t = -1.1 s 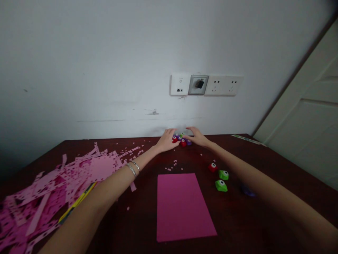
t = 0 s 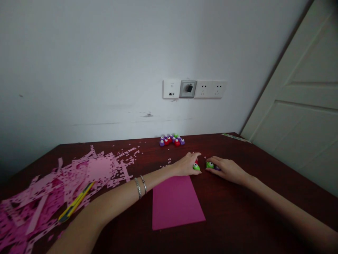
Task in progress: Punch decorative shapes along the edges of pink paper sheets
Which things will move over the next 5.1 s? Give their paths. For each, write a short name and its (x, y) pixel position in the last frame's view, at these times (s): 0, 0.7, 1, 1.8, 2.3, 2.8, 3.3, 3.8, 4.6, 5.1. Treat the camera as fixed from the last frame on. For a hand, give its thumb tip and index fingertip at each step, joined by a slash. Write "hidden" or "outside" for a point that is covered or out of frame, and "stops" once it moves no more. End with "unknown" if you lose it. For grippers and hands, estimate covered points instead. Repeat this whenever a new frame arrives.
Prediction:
green craft punch: (196, 167) (149, 142) stops
green craft punch: (210, 165) (189, 139) stops
purple craft punch: (217, 168) (200, 149) (194, 143) stops
red craft punch: (197, 162) hidden hidden (145, 141) stops
left hand: (201, 174)/(203, 154) (152, 143)/(150, 135) (151, 141)/(149, 133) (192, 157)/(194, 156) (194, 152)/(195, 154) (150, 154)/(153, 155) (151, 151)/(153, 152) (170, 159)/(171, 160) (143, 144)/(146, 141) (165, 168)/(166, 169)
right hand: (209, 168)/(206, 163) (186, 142)/(189, 139) (176, 164)/(175, 157) (204, 166)/(201, 165) (205, 157)/(206, 158) (184, 159)/(185, 160) (180, 151)/(177, 150) (187, 152)/(188, 153) (167, 158)/(163, 157) (171, 162)/(170, 162)

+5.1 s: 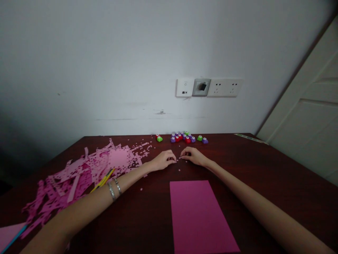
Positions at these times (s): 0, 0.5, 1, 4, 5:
light pink paper sheet: hidden hidden hidden (148, 171) (201, 213)
left hand: (176, 162)/(177, 162) (176, 162)/(177, 161) (155, 154)/(157, 154) (138, 124)/(153, 124) (185, 201)/(181, 176)
right hand: (182, 157)/(181, 157) (183, 158)/(181, 158) (182, 165)/(183, 165) (151, 142)/(155, 151) (204, 185)/(206, 185)

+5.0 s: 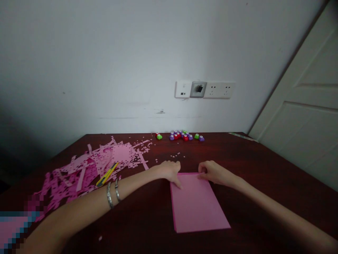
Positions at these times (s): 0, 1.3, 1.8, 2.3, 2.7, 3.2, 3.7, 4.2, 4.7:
light pink paper sheet: (196, 200) (184, 147) (184, 147) (186, 149) (191, 148) (189, 151) (187, 149) (183, 148) (182, 164)
left hand: (183, 189)/(179, 169) (182, 144)/(180, 140) (179, 148)/(177, 146) (176, 150)/(178, 148) (178, 152)/(182, 150) (176, 153)/(178, 150) (175, 150)/(176, 147) (170, 150)/(173, 148) (170, 164)/(172, 152)
right hand: (199, 176)/(201, 176) (193, 147)/(192, 148) (192, 152)/(190, 147) (195, 150)/(194, 148) (197, 149)/(196, 148) (196, 156)/(195, 149) (197, 154)/(196, 149) (196, 156)/(194, 155) (195, 167)/(190, 162)

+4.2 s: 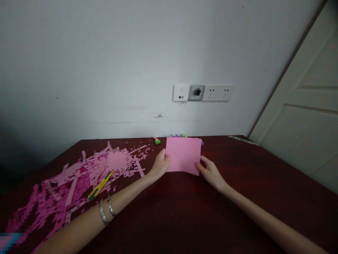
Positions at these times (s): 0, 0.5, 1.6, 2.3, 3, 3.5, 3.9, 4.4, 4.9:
light pink paper sheet: (183, 155) (182, 172) (184, 155) (185, 156) (186, 157) (184, 166) (183, 175) stops
left hand: (169, 157)/(172, 154) (169, 172)/(171, 159) unknown
right hand: (196, 163)/(194, 162) (195, 175)/(190, 169) (198, 161)/(198, 161) (195, 156)/(194, 150) (195, 162)/(194, 156) (195, 168)/(194, 161) (194, 178)/(192, 165) (194, 176)/(193, 172) (189, 161)/(199, 170)

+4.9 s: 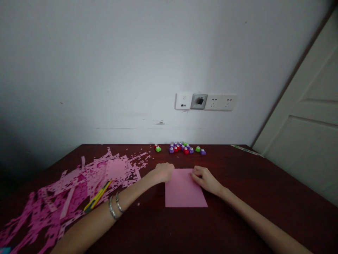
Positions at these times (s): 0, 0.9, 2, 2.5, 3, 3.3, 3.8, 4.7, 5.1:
red craft punch: (186, 151) (186, 151) (186, 151) (187, 150) (185, 147) (181, 150) (179, 153) (176, 157) (176, 164)
left hand: (167, 176)/(170, 175) (167, 177)/(170, 178) (170, 155)/(171, 156) (178, 157)/(178, 159) (175, 152)/(176, 154) (175, 150)/(176, 151) (178, 154)/(178, 152) (175, 160)/(176, 157) (175, 167)/(174, 165)
right hand: (191, 173)/(201, 183) (192, 173)/(200, 183) (191, 156)/(193, 155) (185, 152)/(189, 151) (185, 150)/(186, 150) (182, 154)/(182, 152) (180, 155)/(177, 152) (178, 160)/(176, 158) (178, 167)/(176, 165)

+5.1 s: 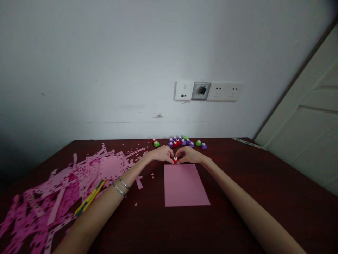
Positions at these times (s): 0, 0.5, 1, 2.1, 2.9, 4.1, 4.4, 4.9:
left hand: (174, 164)/(174, 161) (174, 164)/(173, 162) (167, 167)/(165, 164) (166, 168)/(164, 166) (167, 170)/(166, 166) (167, 164)/(166, 166) (166, 165)/(165, 168) (169, 164)/(169, 166)
right hand: (178, 163)/(175, 161) (177, 164)/(175, 160) (185, 163)/(184, 162) (186, 166)/(184, 165) (186, 166)/(183, 165) (186, 167)/(184, 165) (186, 165)/(184, 167) (189, 163)/(187, 166)

